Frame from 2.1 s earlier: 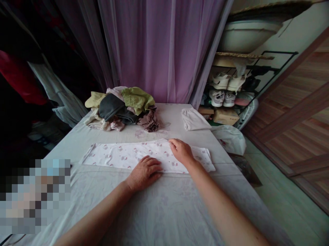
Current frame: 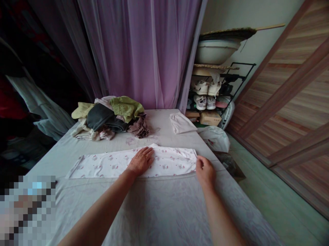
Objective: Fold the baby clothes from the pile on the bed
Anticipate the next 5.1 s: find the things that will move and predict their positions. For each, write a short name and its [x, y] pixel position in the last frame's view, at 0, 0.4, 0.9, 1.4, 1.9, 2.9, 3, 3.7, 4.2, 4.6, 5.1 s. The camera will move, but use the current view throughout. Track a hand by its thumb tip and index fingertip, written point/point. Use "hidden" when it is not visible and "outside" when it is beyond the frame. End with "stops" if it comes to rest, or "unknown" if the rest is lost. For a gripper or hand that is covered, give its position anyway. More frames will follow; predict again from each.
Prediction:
left hand: [152, 159]/[154, 152] [154, 167]/[154, 157] [157, 176]/[157, 164] [155, 177]/[154, 164] [156, 178]/[155, 165] [133, 157]/[135, 153] [133, 157]/[135, 153] [134, 157]/[134, 153] [134, 157]/[135, 153] [134, 157]/[135, 149] [134, 157]/[136, 152]
right hand: [198, 160]/[196, 156] [195, 159]/[195, 156] [195, 160]/[197, 155] [196, 161]/[196, 156] [193, 158]/[192, 152] [153, 148]/[155, 152] [152, 147]/[156, 150] [155, 142]/[154, 144] [158, 146]/[153, 143] [155, 144]/[155, 145] [154, 158]/[152, 159]

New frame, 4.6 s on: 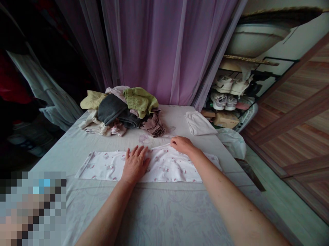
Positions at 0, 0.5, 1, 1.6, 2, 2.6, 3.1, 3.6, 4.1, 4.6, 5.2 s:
left hand: [148, 158]/[149, 149] [148, 159]/[150, 152] [152, 161]/[154, 159] [155, 175]/[155, 177] stops
right hand: [171, 145]/[171, 146] [171, 162]/[170, 163] [175, 171]/[174, 175] [182, 175]/[180, 178] [180, 178]/[177, 174] [180, 176]/[179, 176] [183, 176]/[181, 180] [180, 176]/[178, 178] [181, 176]/[179, 178] [181, 176]/[179, 177] [184, 177]/[183, 180]

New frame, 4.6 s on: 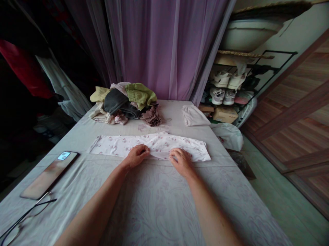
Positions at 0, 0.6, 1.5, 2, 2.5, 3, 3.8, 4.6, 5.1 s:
right hand: [171, 157]/[169, 157] [174, 156]/[172, 159] [166, 156]/[164, 156] [168, 156]/[167, 157] [171, 156]/[169, 158] [188, 157]/[186, 157] [190, 157]/[188, 159] [193, 154]/[191, 154] [196, 153]/[193, 154]

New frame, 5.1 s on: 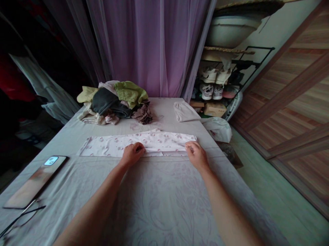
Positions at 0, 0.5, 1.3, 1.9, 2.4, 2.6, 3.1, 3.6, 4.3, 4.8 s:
left hand: [143, 150]/[144, 151] [143, 151]/[143, 154] [140, 153]/[144, 155] [146, 154]/[146, 155] [146, 158]/[145, 159] [146, 156]/[145, 153] [148, 156]/[148, 155] [147, 155]/[149, 155] [148, 157]/[151, 155] [149, 157]/[151, 155]
right hand: [187, 148]/[185, 149] [186, 149]/[185, 151] [187, 155]/[180, 156] [180, 154]/[178, 155] [184, 157]/[181, 158] [189, 153]/[186, 151] [196, 146]/[197, 146] [196, 143]/[198, 137] [186, 155]/[183, 153] [187, 154]/[184, 155]

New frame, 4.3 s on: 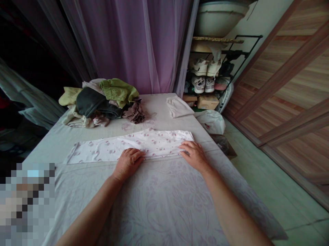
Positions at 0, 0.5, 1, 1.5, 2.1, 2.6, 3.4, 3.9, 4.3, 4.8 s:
left hand: [142, 157]/[145, 155] [143, 157]/[145, 155] [146, 162]/[148, 155] [152, 171]/[152, 153] [130, 167]/[130, 154] [153, 151]/[155, 142] [158, 154]/[157, 142] [158, 153]/[158, 142] [157, 154]/[158, 142] [143, 146]/[146, 138]
right hand: [181, 151]/[178, 149] [182, 150]/[179, 152] [185, 154]/[182, 155] [172, 164]/[168, 152] [181, 153]/[179, 147] [159, 128]/[158, 132] [157, 127]/[156, 130] [152, 128]/[151, 130] [151, 131]/[152, 130] [155, 139]/[152, 138]

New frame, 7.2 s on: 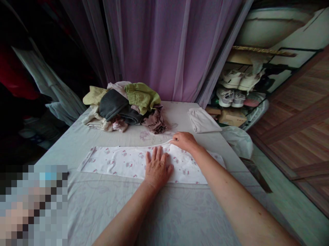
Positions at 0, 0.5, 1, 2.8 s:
white patterned baby pants: [155, 163] [154, 163] [155, 162] [160, 147]
left hand: [170, 165]/[167, 155] [170, 164]/[165, 150] [151, 161]/[148, 150] [91, 127]/[91, 124]
right hand: [171, 141]/[174, 143] [170, 148]/[165, 142] [177, 154]/[176, 144] [221, 136]/[220, 133]

